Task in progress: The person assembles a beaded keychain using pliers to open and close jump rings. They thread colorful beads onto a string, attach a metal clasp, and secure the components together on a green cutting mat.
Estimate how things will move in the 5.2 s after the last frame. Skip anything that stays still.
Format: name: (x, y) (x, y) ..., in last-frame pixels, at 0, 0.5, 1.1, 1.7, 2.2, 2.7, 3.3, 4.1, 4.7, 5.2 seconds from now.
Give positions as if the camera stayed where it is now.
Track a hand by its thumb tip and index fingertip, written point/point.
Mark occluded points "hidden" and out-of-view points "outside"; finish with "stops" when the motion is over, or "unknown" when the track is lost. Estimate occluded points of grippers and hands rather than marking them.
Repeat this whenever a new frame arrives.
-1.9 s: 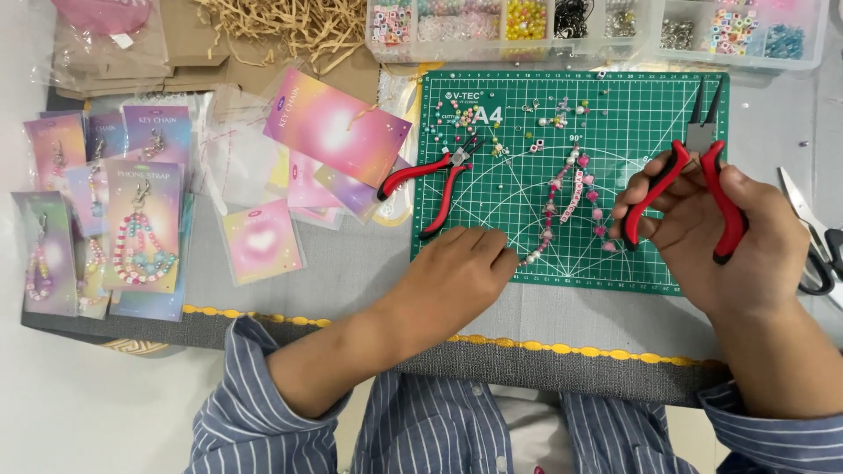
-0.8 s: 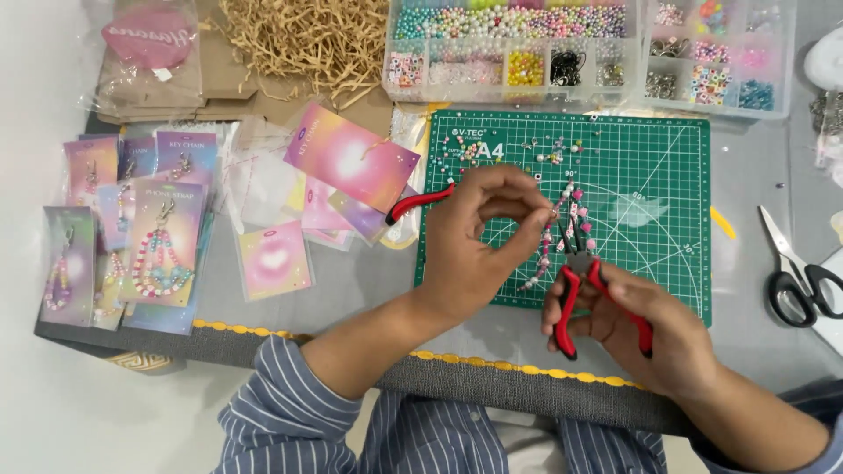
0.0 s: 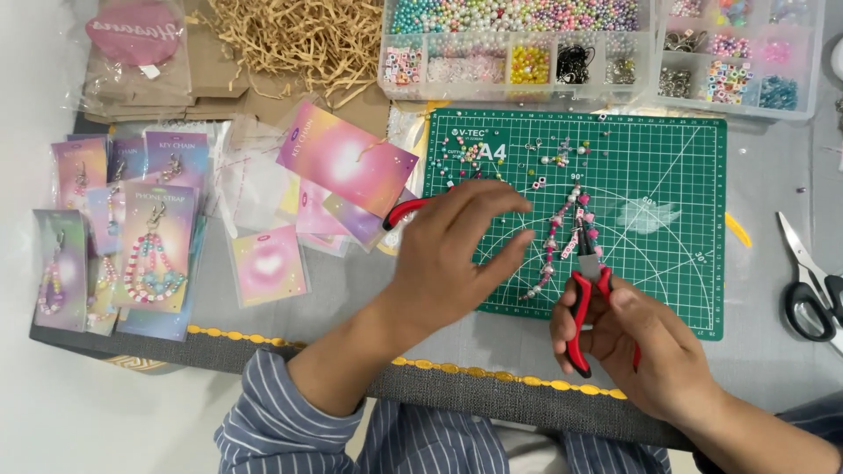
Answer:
red-handled round-nose pliers: (591, 286) (604, 274) (615, 270) (592, 290) (591, 295) (625, 276) (606, 280) (607, 274) (603, 269) (635, 250)
red-handled jewelry pliers: (419, 208) (450, 206) (478, 228) (476, 250) (476, 254) (469, 247) (476, 248) (479, 250) (481, 248) (473, 235)
small metal jump ring: hidden hidden hidden (539, 265) (538, 275) (535, 265) (547, 268) (547, 263) (549, 261) (535, 243)
left hand: (530, 230)/(523, 208) (449, 232)/(425, 196) (460, 243)/(475, 202) (466, 271)/(481, 235) (459, 273)/(474, 247) (452, 275)/(467, 241) (472, 276)/(475, 243) (481, 274)/(470, 245) (479, 273)/(473, 242) (471, 257)/(462, 230)
right hand: (617, 286)/(565, 305) (629, 274)/(574, 291) (640, 261)/(601, 293) (601, 278)/(607, 337) (599, 286)/(606, 340) (619, 303)/(628, 249) (599, 293)/(611, 256) (595, 290)/(610, 259) (594, 285)/(605, 259) (630, 275)/(636, 229)

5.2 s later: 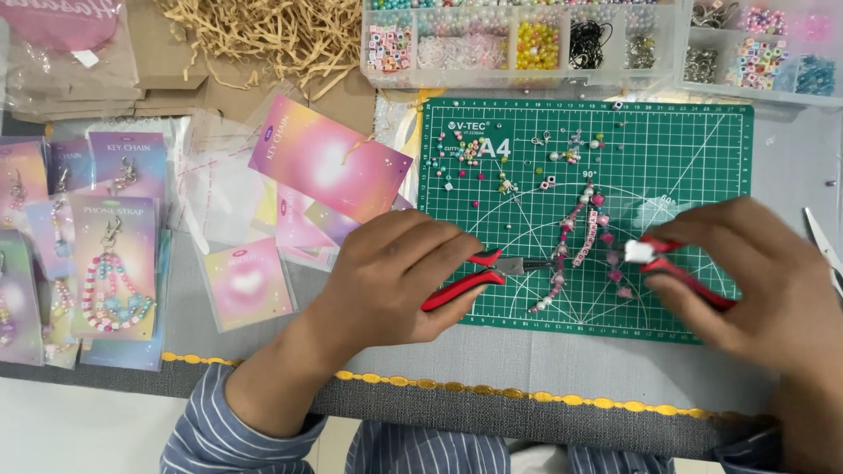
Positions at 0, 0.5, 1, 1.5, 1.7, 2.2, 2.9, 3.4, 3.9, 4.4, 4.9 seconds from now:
red-handled round-nose pliers: (659, 258) (722, 188) (739, 191) stops
red-handled jewelry pliers: (489, 269) (487, 274) (497, 288) (506, 292) (482, 266) (493, 244) (481, 254) (470, 270) (475, 272) stops
pink and white round-bead strand: (560, 250) (560, 250) (560, 250) (560, 250) (560, 250) (560, 250) (554, 251) (543, 257) (537, 242) (515, 242) (504, 246)
small metal jump ring: (555, 263) (561, 261) (559, 258) (557, 254) (556, 252) (565, 233) (551, 242) (550, 266) (547, 267) (541, 263) (532, 264)
left hand: (480, 278)/(469, 250) (482, 281)/(467, 256) (496, 291)/(479, 268) (500, 292)/(489, 275) (485, 276)/(467, 250) (499, 261)/(483, 230) (486, 267)/(469, 238) (472, 296)/(468, 252) (474, 297)/(467, 253) (472, 291)/(463, 256) (475, 285)/(464, 258)
right hand: (651, 284)/(657, 232) (706, 215)/(748, 169) (537, 279)/(532, 274) (539, 292)/(533, 296) (527, 365)/(532, 367) (652, 200)/(644, 189) (578, 187)/(576, 192) (590, 270)/(580, 255) (579, 266)/(595, 246) (574, 257)/(562, 263) (557, 258)/(550, 256)

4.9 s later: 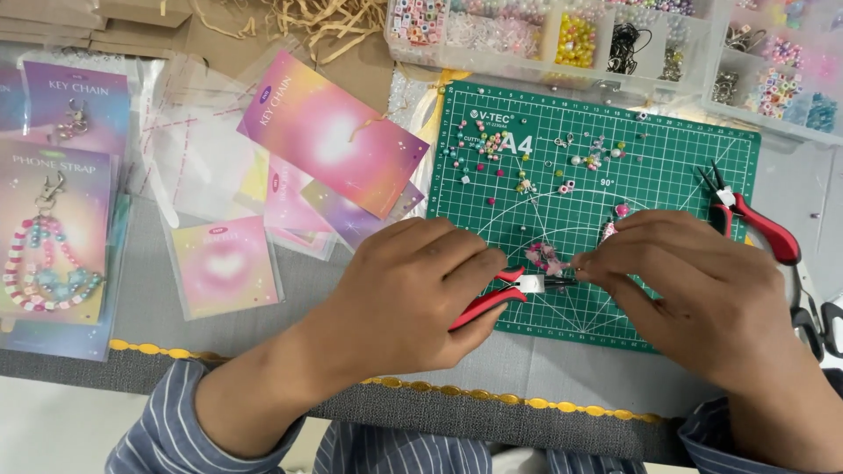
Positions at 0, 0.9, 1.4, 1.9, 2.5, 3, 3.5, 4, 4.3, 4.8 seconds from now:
red-handled jewelry pliers: (510, 286) (513, 271) (508, 269) (502, 280) (510, 301) (524, 322) stops
pink and white round-bead strand: (544, 258) (605, 270) (609, 269) (590, 281) (594, 311) (593, 331) (580, 333) (570, 326) stops
pink letter-bead strand: (607, 232) (607, 232) (602, 254) (620, 281) (672, 318) (675, 340) (641, 355) (632, 350) (630, 348) hidden
small metal jump ring: (574, 280) (608, 283) (602, 278) (592, 293) (598, 323) (613, 352) (615, 363) (613, 359) (614, 360) (611, 351)
left hand: (509, 297)/(498, 266) (513, 286)/(512, 244) (518, 291)/(509, 244) (513, 305)/(508, 254) (518, 330)/(524, 277) (525, 350)/(534, 305) (519, 354)/(527, 310) (517, 351)/(524, 307) stops
right hand: (591, 274)/(586, 271) (639, 210)/(633, 192) (594, 233)/(619, 228) (617, 273)/(613, 267) (656, 311)/(644, 299) (657, 347)/(717, 352) (624, 363)/(659, 378) (614, 357)/(639, 374) (614, 349)/(623, 357) (620, 340)/(622, 346)

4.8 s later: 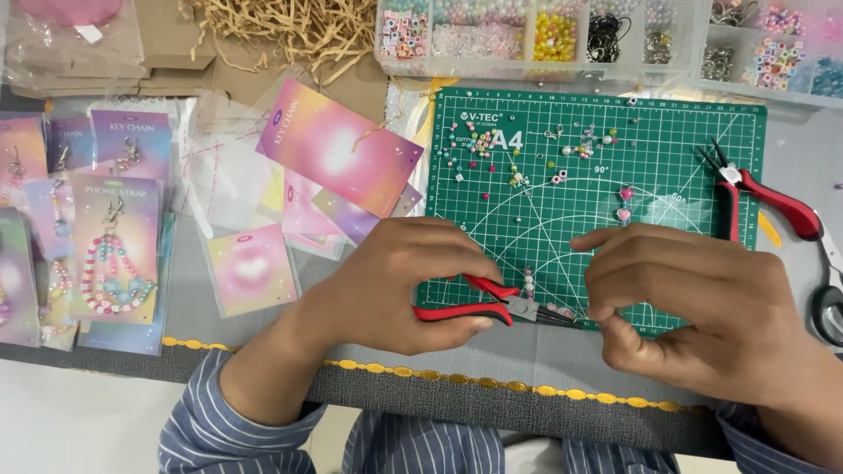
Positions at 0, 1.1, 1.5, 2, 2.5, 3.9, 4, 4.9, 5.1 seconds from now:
red-handled jewelry pliers: (501, 303) (495, 303) (491, 290) (450, 257) (438, 239) (503, 305) stops
pink and white round-bead strand: (535, 298) (517, 289) (529, 277) (534, 263) (528, 239) (571, 300) (568, 302) (566, 295) (566, 296)
pink letter-bead strand: hidden (596, 302) (574, 296) (524, 256) (516, 232) (574, 308) stops
pink heart and star bead strand: (624, 212) (624, 212) (624, 212) (624, 212) (629, 252) (651, 301) (649, 304) (612, 307) (613, 307)
left hand: (492, 322)/(499, 285) (485, 323)/(499, 285) (485, 314)/(499, 269) (464, 282)/(464, 240) (454, 263)/(451, 218) (505, 328)/(512, 285) stops
right hand: (590, 313)/(597, 319) (595, 317)/(612, 303) (584, 309)/(589, 271) (658, 187)/(633, 179) (600, 203)/(633, 200) (625, 319)/(677, 268) (624, 323)/(688, 274) (591, 313)/(589, 309) (588, 312)/(592, 317)

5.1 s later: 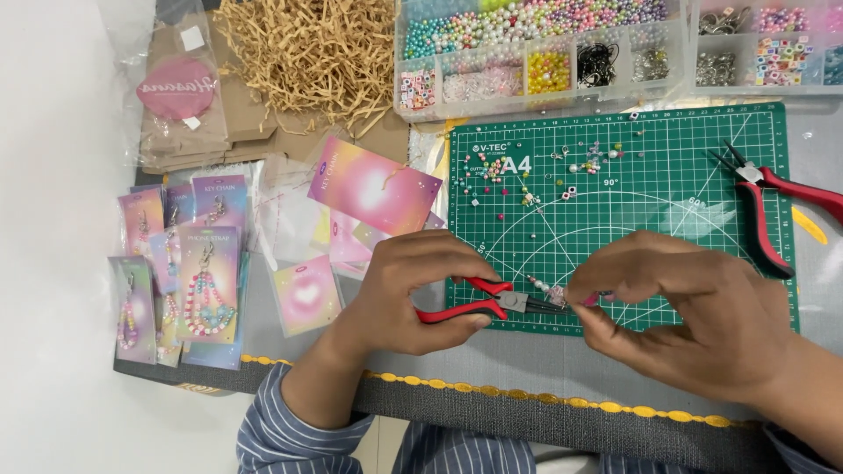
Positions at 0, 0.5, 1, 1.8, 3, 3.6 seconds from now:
red-handled jewelry pliers: (491, 299) (490, 296) (491, 299) (495, 302) (433, 245) (415, 212)
pink and white round-bead strand: (545, 290) (545, 289) (549, 290) (548, 293) (496, 235) (477, 199)
pink letter-bead strand: (556, 296) (555, 293) (555, 298) (553, 304) (494, 241) (476, 204)
pink heart and star bead strand: (594, 299) (592, 293) (587, 301) (564, 308) (502, 230) (477, 203)
left hand: (491, 318)/(497, 283) (489, 314)/(495, 279) (492, 317)/(496, 280) (494, 319)/(502, 287) (440, 264)/(439, 225) (429, 235)/(411, 197)
right hand: (578, 307)/(581, 311) (576, 299)/(592, 307) (575, 312)/(599, 287) (585, 316)/(580, 296) (569, 242)/(568, 220) (596, 213)/(578, 173)

